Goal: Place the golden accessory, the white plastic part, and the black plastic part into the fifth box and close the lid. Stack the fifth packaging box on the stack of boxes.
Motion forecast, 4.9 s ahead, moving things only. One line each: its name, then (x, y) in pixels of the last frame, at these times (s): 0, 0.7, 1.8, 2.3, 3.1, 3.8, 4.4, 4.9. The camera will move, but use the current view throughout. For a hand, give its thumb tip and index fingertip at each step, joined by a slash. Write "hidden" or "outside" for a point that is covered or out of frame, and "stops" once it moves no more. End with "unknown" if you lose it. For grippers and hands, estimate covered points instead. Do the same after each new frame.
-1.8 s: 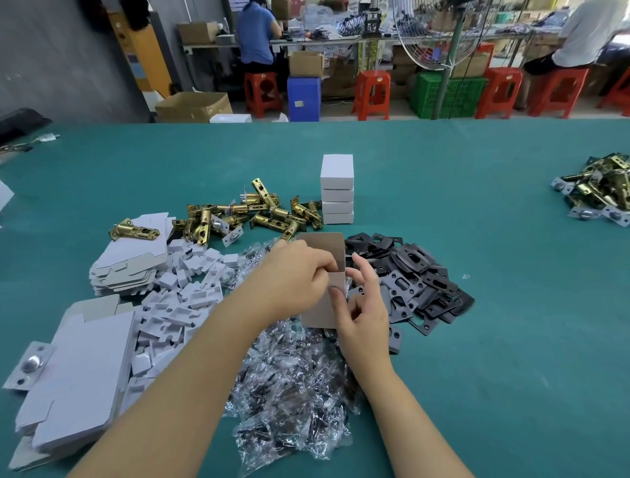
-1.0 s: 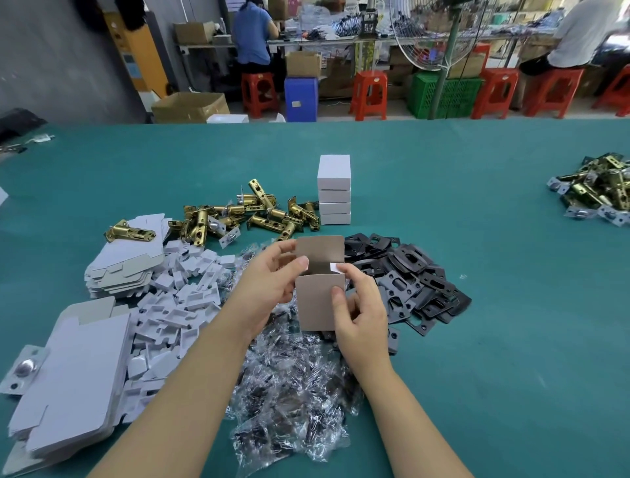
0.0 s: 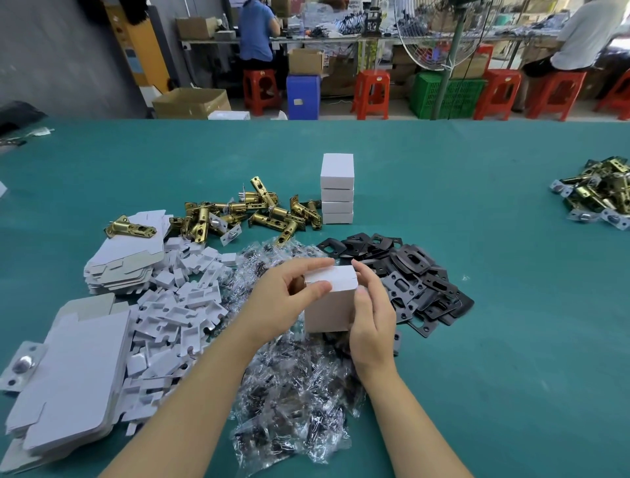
small white cardboard box: (330, 301) (331, 305) (330, 305) (328, 297) (361, 211) (336, 159) stops
left hand: (325, 282)/(333, 262) (331, 282)/(341, 261) (329, 293)/(343, 269) (326, 289)/(327, 275) (294, 265)/(288, 242) (301, 270)/(303, 262) stops
right hand: (361, 287)/(353, 262) (359, 277)/(353, 263) (353, 288)/(348, 284) (355, 284)/(356, 288) (378, 228)/(380, 227) (354, 170)/(356, 165) (339, 168)/(362, 156) (323, 353)/(327, 333)

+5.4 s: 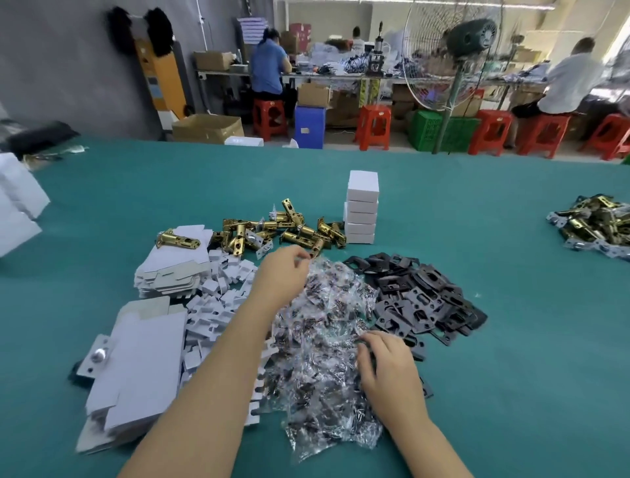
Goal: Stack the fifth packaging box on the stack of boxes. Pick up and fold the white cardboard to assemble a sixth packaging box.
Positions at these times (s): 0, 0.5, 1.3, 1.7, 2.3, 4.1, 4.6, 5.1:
white folding cardboard box: (141, 365) (141, 365) (110, 384) (117, 368) (349, 308) (363, 352) (361, 348) (354, 339)
left hand: (304, 259)/(310, 259) (184, 333)/(177, 317) (158, 328)/(155, 302) (160, 342)/(177, 323) (324, 308)/(326, 280) (351, 322)/(343, 296) (344, 314)/(338, 301) (350, 315)/(324, 282)
right hand: (362, 351)/(362, 339) (363, 350)/(362, 341) (362, 350)/(362, 338) (362, 349)/(361, 336) (390, 302)/(343, 304) (383, 315)/(338, 316) (365, 333)/(325, 323) (359, 339)/(343, 323)

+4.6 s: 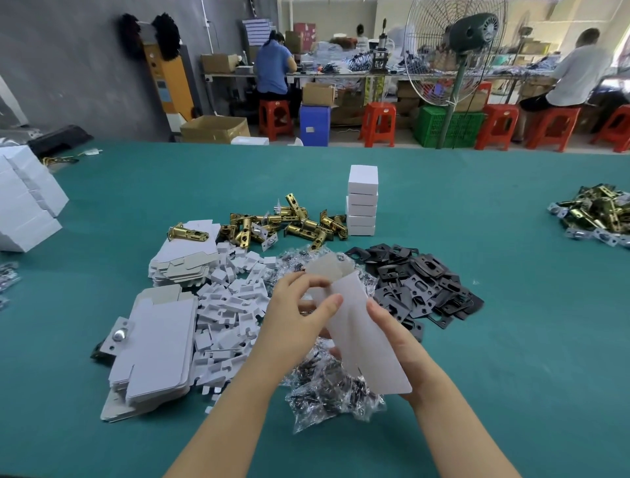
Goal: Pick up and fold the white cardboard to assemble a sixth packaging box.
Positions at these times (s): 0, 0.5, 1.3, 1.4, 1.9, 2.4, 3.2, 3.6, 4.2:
white folding cardboard box: (357, 325) (351, 318) (343, 323) (342, 326) (346, 346) (346, 341) (358, 338) (362, 339) (369, 341)
left hand: (341, 293)/(335, 282) (346, 294)/(323, 266) (329, 297)/(327, 283) (331, 299)/(324, 279) (328, 301)/(334, 298) (329, 294)/(331, 280) (334, 283)/(345, 273) (330, 275)/(343, 273) (336, 274)/(355, 274)
right hand: (357, 306)/(324, 302) (354, 315)/(341, 303) (356, 305)/(359, 270) (356, 308)/(355, 280) (358, 309)/(351, 296) (356, 303)/(351, 286) (358, 298)/(347, 281) (361, 302)/(349, 284) (365, 303)/(353, 286)

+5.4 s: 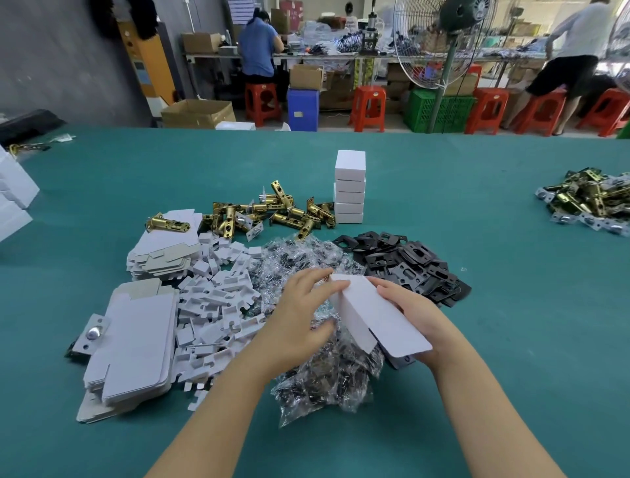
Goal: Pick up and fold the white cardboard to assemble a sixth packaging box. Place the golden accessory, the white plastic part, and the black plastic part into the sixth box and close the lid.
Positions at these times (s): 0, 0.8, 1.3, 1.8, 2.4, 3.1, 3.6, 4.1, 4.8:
white folding cardboard box: (374, 313) (346, 299) (353, 294) (349, 286) (370, 274) (362, 270) (363, 270) (357, 276) (361, 281)
golden door latch: (305, 230) (305, 230) (305, 230) (305, 230) (305, 230) (305, 230) (324, 211) (367, 212) (357, 246)
left hand: (328, 319)/(350, 284) (331, 322)/(334, 304) (339, 319)/(336, 300) (336, 308)/(331, 300) (325, 305)/(322, 292) (301, 224)/(291, 232) (320, 212)/(312, 209) (364, 186)/(355, 194) (377, 254)/(363, 251)
right hand: (375, 287)/(361, 281) (351, 309)/(347, 290) (359, 312)/(355, 295) (356, 299)/(351, 278) (378, 291)/(377, 272) (366, 288)/(375, 267) (368, 288)/(375, 268) (366, 288)/(371, 260) (369, 286)/(369, 263)

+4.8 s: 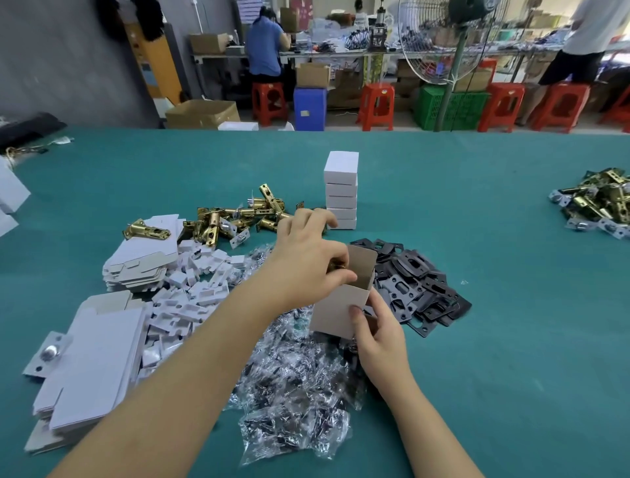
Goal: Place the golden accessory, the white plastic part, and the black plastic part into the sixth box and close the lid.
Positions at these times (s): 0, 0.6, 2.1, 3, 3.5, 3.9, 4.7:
white folding cardboard box: (344, 299) (343, 294) (339, 293) (342, 298) (349, 297) (389, 274) (383, 276)
golden door latch: (335, 261) (333, 281) (327, 282) hidden hidden hidden hidden
black strike plate: (376, 383) (376, 383) (376, 383) (376, 383) (376, 383) (376, 383) (346, 311)
left hand: (359, 270)/(345, 266) (284, 237)/(295, 236) (232, 269)/(231, 255) (339, 259)/(341, 263) (351, 255)/(357, 261) (358, 304)/(360, 305) (333, 307)/(339, 308)
right hand: (352, 305)/(352, 279) (356, 307)/(365, 279) (354, 308)/(363, 279) (353, 306)/(362, 277) (359, 301)/(366, 273) (398, 289)/(412, 268) (393, 289)/(405, 267)

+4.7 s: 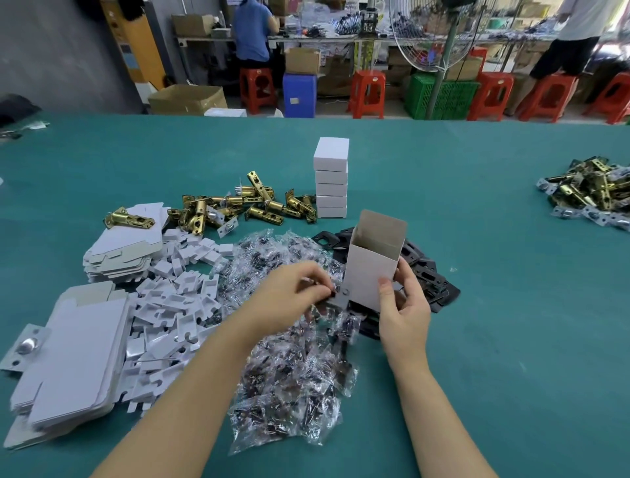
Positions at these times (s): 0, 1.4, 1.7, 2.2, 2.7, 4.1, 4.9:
white folding cardboard box: (373, 263) (337, 285) (336, 285) (344, 275) (343, 277) (341, 283) (339, 286)
clear bag of screws: (344, 377) (344, 377) (344, 377) (344, 377) (342, 376) (352, 260) hidden
left hand: (323, 294)/(329, 295) (324, 258)/(344, 269) (331, 272)/(349, 288) (312, 275)/(314, 283) (340, 358)/(337, 340) (348, 250)/(353, 248) (341, 263)/(344, 270)
right hand: (383, 276)/(395, 253) (347, 291)/(352, 261) (348, 289)/(355, 260) (355, 288)/(360, 265) (354, 289)/(361, 266) (351, 288)/(356, 263) (355, 294)/(360, 257)

